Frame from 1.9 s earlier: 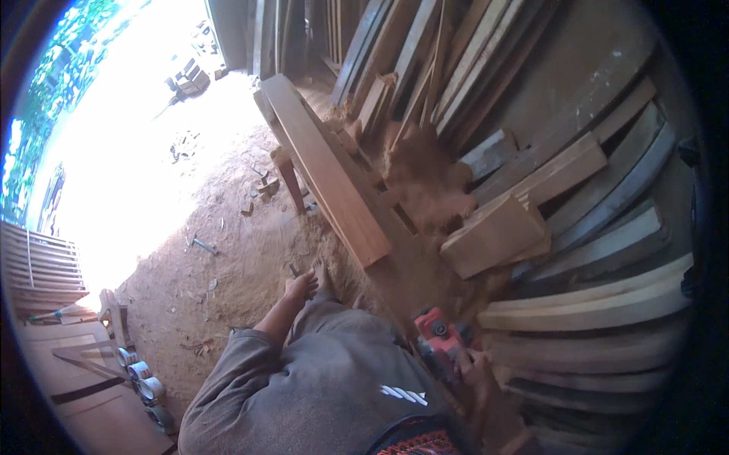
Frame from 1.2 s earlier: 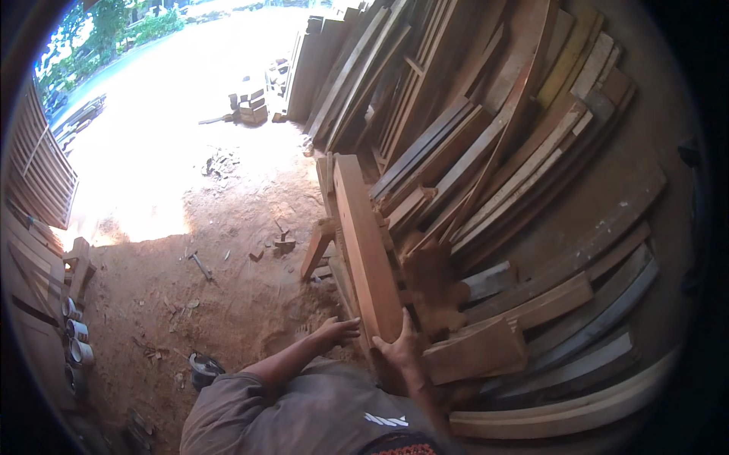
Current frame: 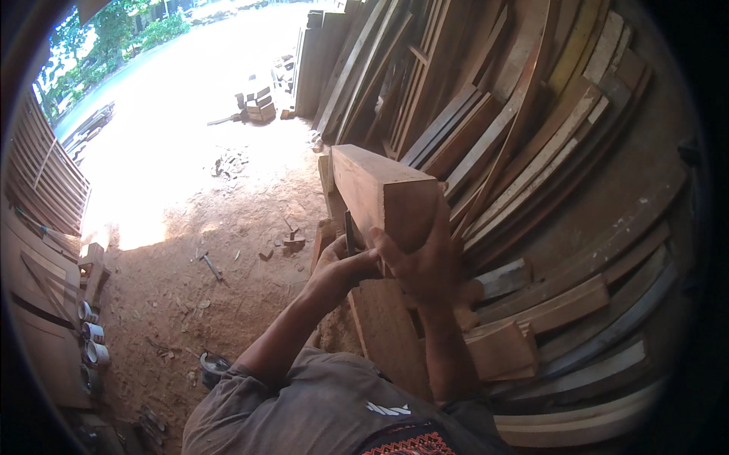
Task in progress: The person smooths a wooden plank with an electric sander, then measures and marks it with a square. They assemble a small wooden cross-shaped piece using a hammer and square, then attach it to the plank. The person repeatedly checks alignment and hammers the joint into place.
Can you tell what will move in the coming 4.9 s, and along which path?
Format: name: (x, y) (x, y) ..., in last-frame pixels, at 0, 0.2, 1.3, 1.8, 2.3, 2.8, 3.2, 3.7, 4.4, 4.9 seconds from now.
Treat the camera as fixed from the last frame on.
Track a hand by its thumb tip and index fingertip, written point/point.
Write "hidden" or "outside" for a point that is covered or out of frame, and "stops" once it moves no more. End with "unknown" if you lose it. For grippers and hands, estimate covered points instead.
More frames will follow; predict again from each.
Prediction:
thick reddish-brown wooden plank: (376, 188) (371, 190) (365, 189) (366, 188) (365, 189) (369, 233) (367, 252) stops
red electric planer: hidden hidden hidden hidden hidden hidden hidden (409, 443) (417, 429) (410, 427)
metal try square: (349, 233) (343, 235) (329, 239) (327, 239) (328, 240) (302, 272) (277, 270) (387, 318) (387, 315) (354, 222)
left hand: (374, 250)/(374, 244) (369, 253)/(370, 246) (348, 259)/(353, 248) (350, 258)/(355, 248) (351, 256)/(357, 250) (299, 286)/(308, 286) (277, 306)/(276, 288) (356, 339)/(360, 331) (351, 333)/(355, 327) (324, 252)/(326, 249)
right hand: (375, 233)/(435, 188) (369, 238)/(428, 190) (347, 243)/(411, 196) (345, 245)/(408, 197) (346, 244)/(409, 196) (364, 319)/(414, 285) (372, 352)/(407, 335) (414, 389)/(442, 378) (423, 437)/(433, 436) (415, 454)/(424, 450)

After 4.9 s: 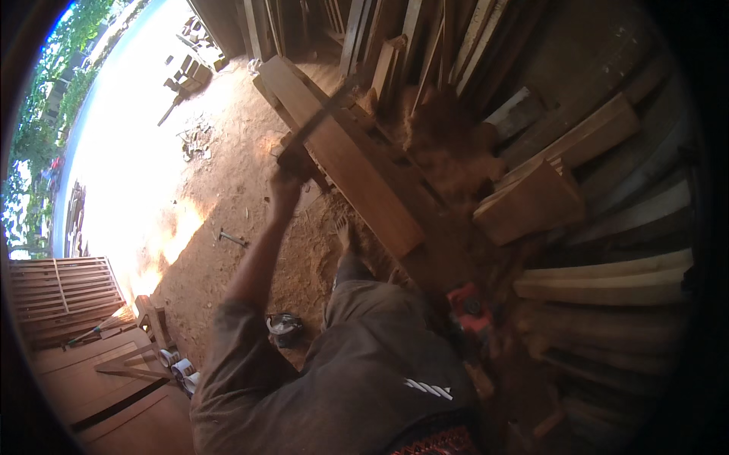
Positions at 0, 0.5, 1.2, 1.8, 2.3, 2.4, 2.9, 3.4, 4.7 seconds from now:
red electric planer: (472, 318) (482, 328) (483, 311) (391, 139) (312, 107) (302, 99) (249, 63) (228, 48) (471, 204)
metal try square: (313, 123) (281, 61) (279, 58) (275, 54) (272, 55) (271, 56) (272, 57) (219, 76) (228, 60)
left hand: (300, 170)/(300, 165) (272, 98)/(273, 96) (279, 98)/(279, 94) (278, 92)/(277, 86) (280, 91)/(278, 85) (281, 90)/(280, 85) (282, 91)/(285, 86) (250, 122)/(249, 125) (235, 124)/(236, 121)
right hand: (488, 346)/(496, 337) (492, 357)/(503, 344) (526, 305)/(508, 311) (471, 161)/(456, 192) (367, 127)/(374, 156) (357, 117)/(365, 145) (314, 68)/(323, 93) (289, 44)/(299, 65) (526, 233)/(502, 247)

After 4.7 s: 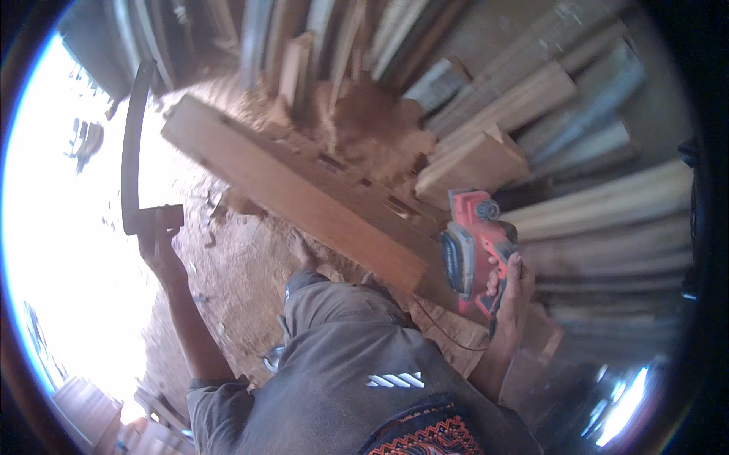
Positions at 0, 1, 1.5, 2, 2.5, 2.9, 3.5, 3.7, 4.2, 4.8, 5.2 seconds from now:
thick reddish-brown wooden plank: (298, 196) (298, 196) (298, 196) (298, 196) (291, 197) (313, 210) (356, 217) (330, 195) (321, 186) (339, 231) (349, 229)
red electric planer: (476, 253) (493, 362) (507, 331) (517, 331) stops
metal try square: (131, 165) (512, 306) (492, 308) (494, 311) (494, 311) (494, 311) (485, 300) (483, 297) (477, 291) (479, 283) (503, 267)
left hand: (163, 219)/(159, 211) (453, 299)/(440, 306) (453, 309)/(436, 313) (376, 306)/(373, 303) (265, 202)/(258, 139) (278, 224)/(293, 172) (337, 247)/(311, 192) (280, 229)/(236, 183) (317, 263)/(305, 257) (383, 298)/(367, 293) (403, 302)/(380, 298)
right hand: (518, 252)/(493, 260) (502, 369)/(498, 365) (515, 341)/(521, 329) (530, 318)/(536, 312) (364, 280)/(377, 224) (393, 308)/(408, 258) (451, 234)/(469, 201) (452, 263)/(468, 235) (463, 301)/(483, 285) (452, 308)/(468, 278) (498, 279)/(510, 254)

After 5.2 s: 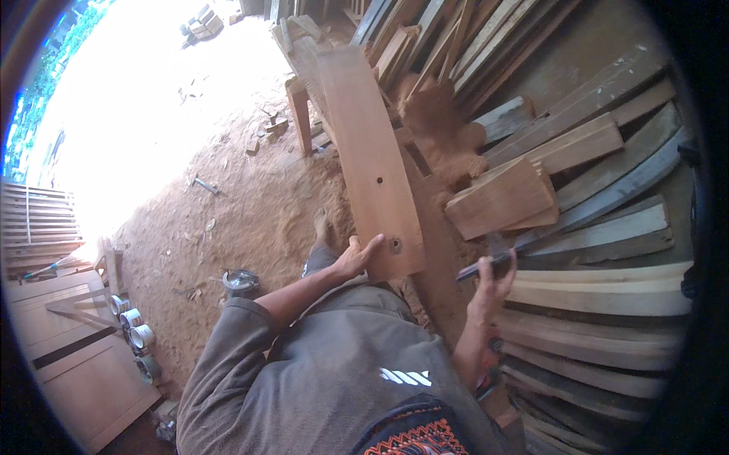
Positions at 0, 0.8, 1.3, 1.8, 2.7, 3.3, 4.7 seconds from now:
thick reddish-brown wooden plank: (372, 159) (367, 139) (367, 139) (367, 139) (361, 127) (340, 97) (332, 112)
metal try square: (494, 255) (391, 175) (331, 168) (330, 158) (264, 145) (258, 177) (451, 207)
left hand: (381, 236)/(363, 240) (321, 172)/(345, 172) (286, 140)/(298, 146) (283, 139)/(293, 147) (214, 152)/(230, 159) (227, 179)/(239, 181) (270, 267)/(270, 276)
right hand: (484, 261)/(507, 249) (353, 208)/(364, 196) (415, 149)/(417, 151) (402, 146)/(404, 144) (352, 190)/(391, 141) (349, 150)/(375, 104) (442, 227)/(457, 222)

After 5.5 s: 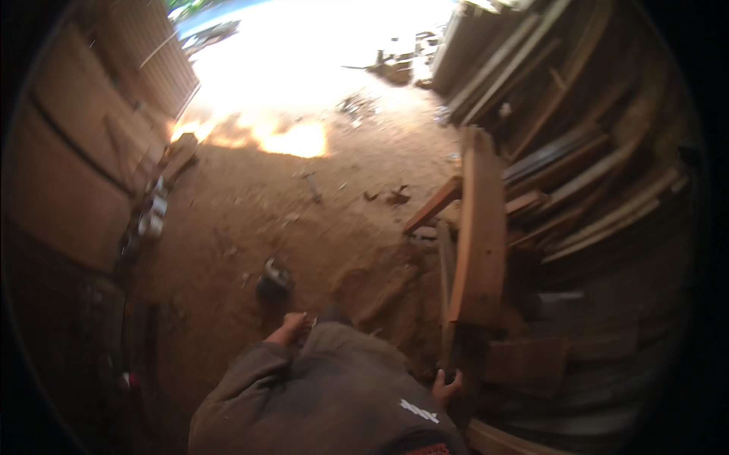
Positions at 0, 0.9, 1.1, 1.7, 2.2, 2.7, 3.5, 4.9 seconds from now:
left hand: (305, 311)/(308, 315) (236, 246)/(252, 225) (249, 237)/(259, 216) (273, 254)/(273, 257) (255, 262)/(253, 259) (233, 352)/(232, 361) (169, 314)/(175, 316) (129, 307)/(134, 309)
right hand: (440, 372)/(457, 370) (223, 273)/(215, 256) (239, 212)/(244, 221) (253, 278)/(253, 278) (195, 332)/(196, 330) (255, 234)/(268, 236) (194, 262)/(192, 261) (119, 259)/(123, 259)

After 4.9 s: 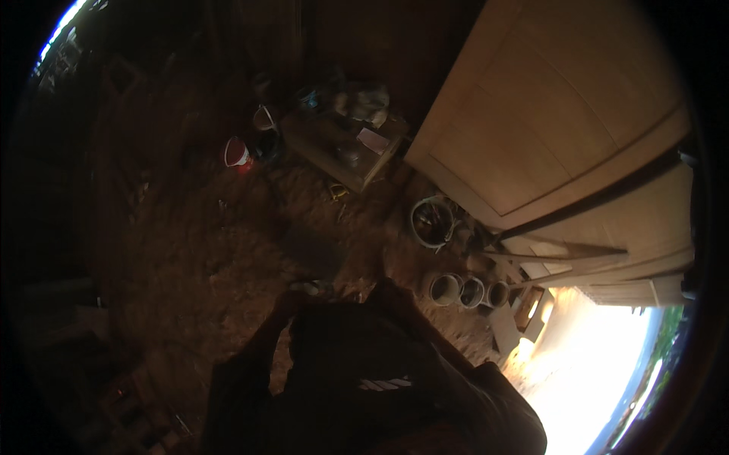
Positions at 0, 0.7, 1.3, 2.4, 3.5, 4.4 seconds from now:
left hand: (301, 297)/(302, 293) (319, 323)/(321, 329) (354, 318)/(354, 326) (315, 260)/(320, 252) (366, 366)/(366, 364) (352, 348)/(349, 348)
right hand: (386, 290)/(386, 291) (389, 187)/(389, 182) (378, 169)/(381, 167) (337, 231)/(335, 237) (340, 313)/(334, 318) (342, 345)/(320, 352)

